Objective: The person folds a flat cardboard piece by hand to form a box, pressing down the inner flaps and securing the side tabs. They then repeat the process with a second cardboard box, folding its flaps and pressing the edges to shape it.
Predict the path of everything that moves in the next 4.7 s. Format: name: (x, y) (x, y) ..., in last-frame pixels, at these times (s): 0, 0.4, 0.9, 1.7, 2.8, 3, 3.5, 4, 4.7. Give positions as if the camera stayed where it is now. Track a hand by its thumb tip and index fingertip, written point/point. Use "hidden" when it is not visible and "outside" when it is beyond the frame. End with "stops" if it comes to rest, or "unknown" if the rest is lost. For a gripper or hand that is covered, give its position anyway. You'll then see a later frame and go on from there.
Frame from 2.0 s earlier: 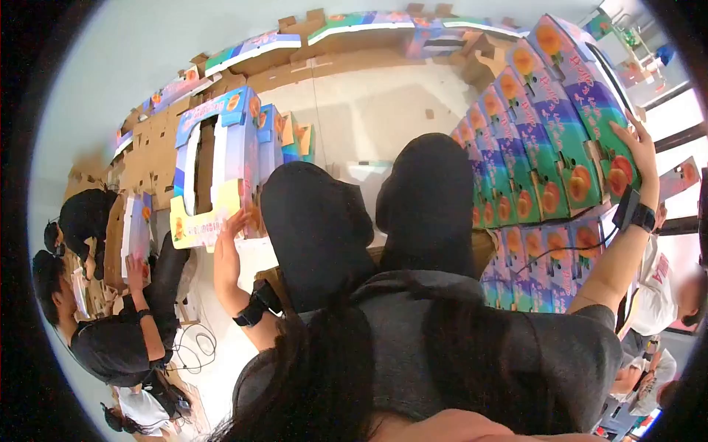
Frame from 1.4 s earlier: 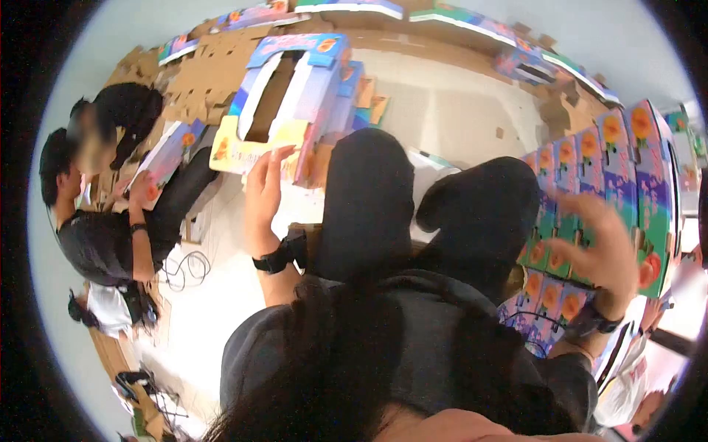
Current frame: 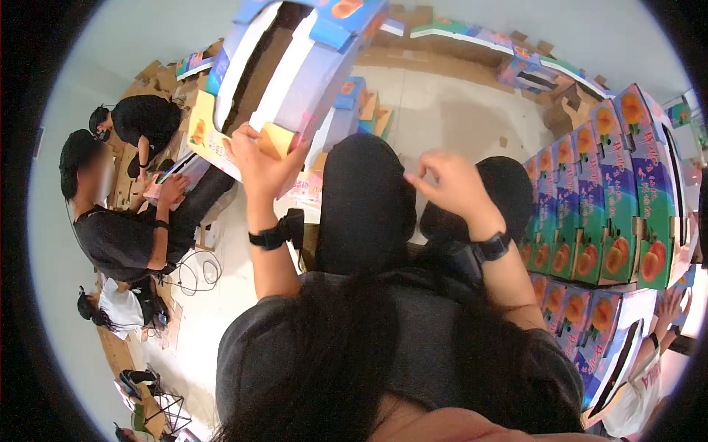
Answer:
colorful peach-print cardboard box: (282, 77) (389, 106) (416, 125) (435, 120) (452, 121) (446, 130) (413, 167) (417, 166) (406, 98)
left hand: (301, 145)/(257, 131) (342, 202)/(300, 166) (373, 215)/(357, 182) (390, 221)/(389, 131) (431, 176)/(429, 150) (427, 191)/(428, 161) (363, 252)/(380, 214) (400, 169)/(409, 148) (276, 200)/(349, 104)
right hand: (410, 181)/(431, 179) (527, 246)/(550, 243) (463, 178)/(484, 147) (466, 189)/(492, 157) (551, 160)/(596, 95) (551, 146)/(585, 68) (522, 186)/(519, 123) (515, 180)/(530, 113) (551, 170)/(620, 146)

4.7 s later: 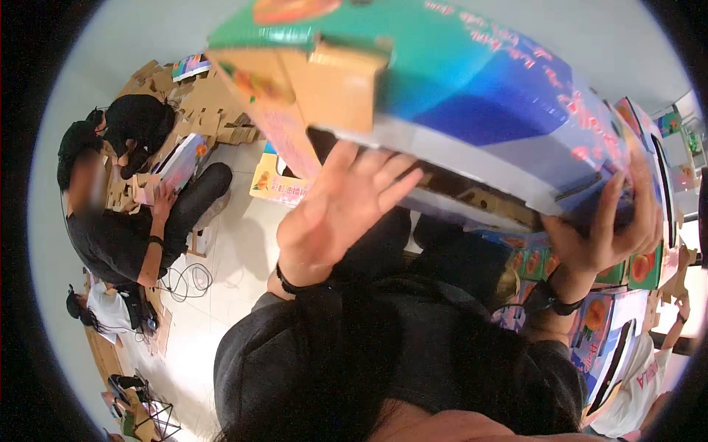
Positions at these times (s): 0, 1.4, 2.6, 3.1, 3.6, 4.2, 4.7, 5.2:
colorful peach-print cardboard box: (431, 110) (426, 125) (445, 142) (447, 141) (447, 143) (444, 142) (436, 137) (435, 142)
left hand: (308, 200)/(373, 112) (302, 144)/(348, 83) (318, 148)/(344, 88) (310, 162)/(344, 95) (307, 169)/(341, 95) (284, 140)/(387, 107) (403, 263)/(430, 230) (375, 201)/(400, 168)
right hand: (550, 178)/(613, 157) (535, 194)/(568, 180) (573, 240)/(549, 165) (572, 243)/(563, 177) (573, 240)/(563, 185) (564, 214)/(558, 158) (567, 202)/(551, 141) (553, 193)/(518, 142)

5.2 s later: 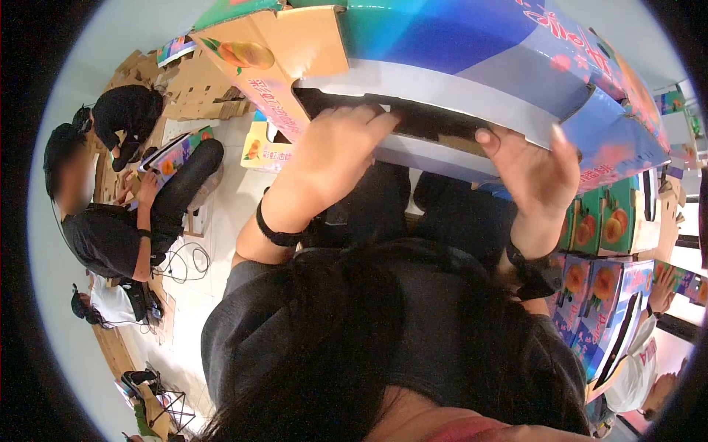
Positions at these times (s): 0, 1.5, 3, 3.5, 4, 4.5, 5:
colorful peach-print cardboard box: (431, 83) (428, 82) (435, 80) (438, 74) (453, 56) (483, 51) (490, 64)
left hand: (369, 154)/(395, 116) (371, 138)/(388, 121) (383, 151)/(388, 121) (377, 152)/(387, 120) (410, 129)/(408, 99) (412, 60)/(481, 38) (512, 130)/(523, 81)
right hand: (568, 138)/(526, 81) (490, 175)/(488, 147) (492, 158)/(490, 145) (494, 174)/(490, 143) (480, 122)/(511, 65) (438, 70)/(542, 48) (438, 86)/(531, 74)

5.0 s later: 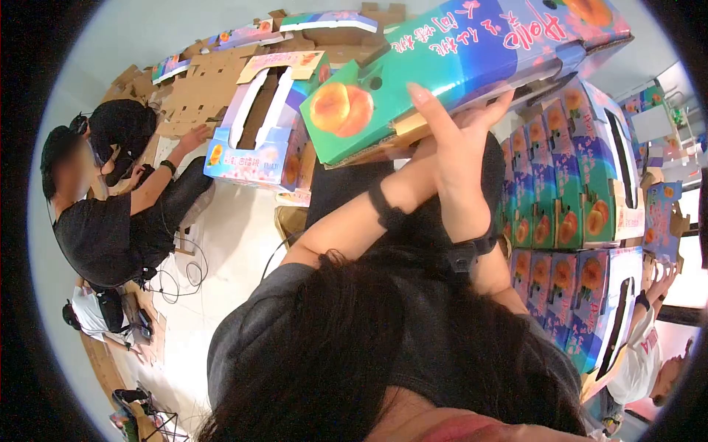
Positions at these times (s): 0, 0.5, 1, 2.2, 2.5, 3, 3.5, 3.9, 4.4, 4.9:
colorful peach-print cardboard box: (459, 72) (462, 79) (447, 76) (407, 71) (407, 68) (402, 71) (397, 75) (328, 77) (312, 78) (325, 82)
left hand: (480, 126)/(490, 85) (410, 240)/(427, 203) (400, 158)/(357, 79) (393, 147)/(339, 90) (393, 152)/(344, 92) (411, 158)/(332, 86) (406, 171)/(291, 78) (394, 160)/(223, 113) (388, 169)/(227, 113) (384, 166)/(241, 102)
right hand: (414, 92)/(497, 78) (442, 104)/(506, 71) (431, 130)/(510, 83) (388, 141)/(459, 64) (379, 144)/(457, 70) (387, 141)/(457, 64) (394, 149)/(446, 63) (372, 177)/(387, 84) (361, 179)/(371, 88) (357, 170)/(380, 81)

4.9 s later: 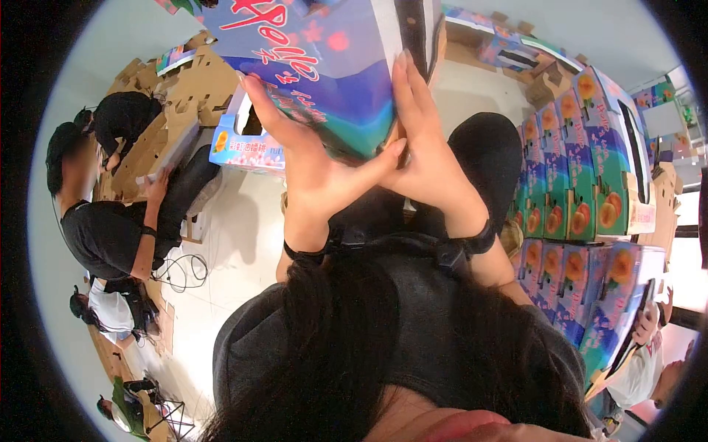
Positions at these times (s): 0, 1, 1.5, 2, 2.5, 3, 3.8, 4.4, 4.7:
colorful peach-print cardboard box: (332, 61) (540, 45) (680, 231) (623, 330) (614, 324) (608, 315) (612, 305) stops
left hand: (396, 147)/(243, 81) (308, 186)/(222, 81) (352, 127)/(360, 83) (348, 110)/(367, 112) (347, 103)/(367, 110) (333, 105)/(364, 112) (258, 122)/(258, 78) (281, 119)/(294, 76) (293, 116)/(307, 73)
right hand: (367, 152)/(391, 57) (527, 83)/(588, 22) (647, 350)/(689, 316) (594, 415)/(633, 378) (590, 393)/(625, 358) (588, 375)/(618, 343) (531, 208)/(522, 194) (543, 196)/(533, 175) (520, 233)/(522, 232)

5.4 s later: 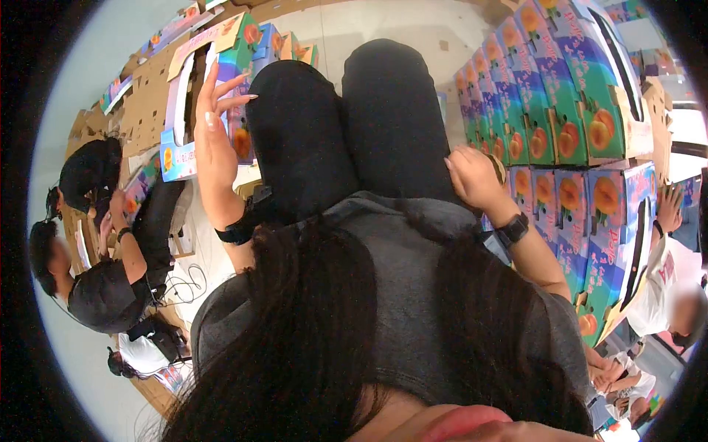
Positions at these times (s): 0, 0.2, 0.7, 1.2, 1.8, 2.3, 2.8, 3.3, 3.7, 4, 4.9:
left hand: (206, 111)/(220, 65) (205, 111)/(218, 67) (211, 109)/(222, 69) (216, 107)/(226, 69) (207, 111)/(219, 73) (191, 117)/(195, 95) (195, 116)/(199, 97) (212, 114)/(202, 99) (230, 134)/(198, 119) (237, 127)/(199, 113) (234, 125)/(195, 124)
right hand: (445, 164)/(455, 163) (451, 164)/(461, 165) (452, 159)/(460, 164) (455, 149)/(460, 154) (509, 127)/(513, 135) (506, 119)/(512, 99) (485, 128)/(495, 143) (486, 128)/(493, 141) (484, 112)/(492, 114) outside (286, 50)/(296, 69)

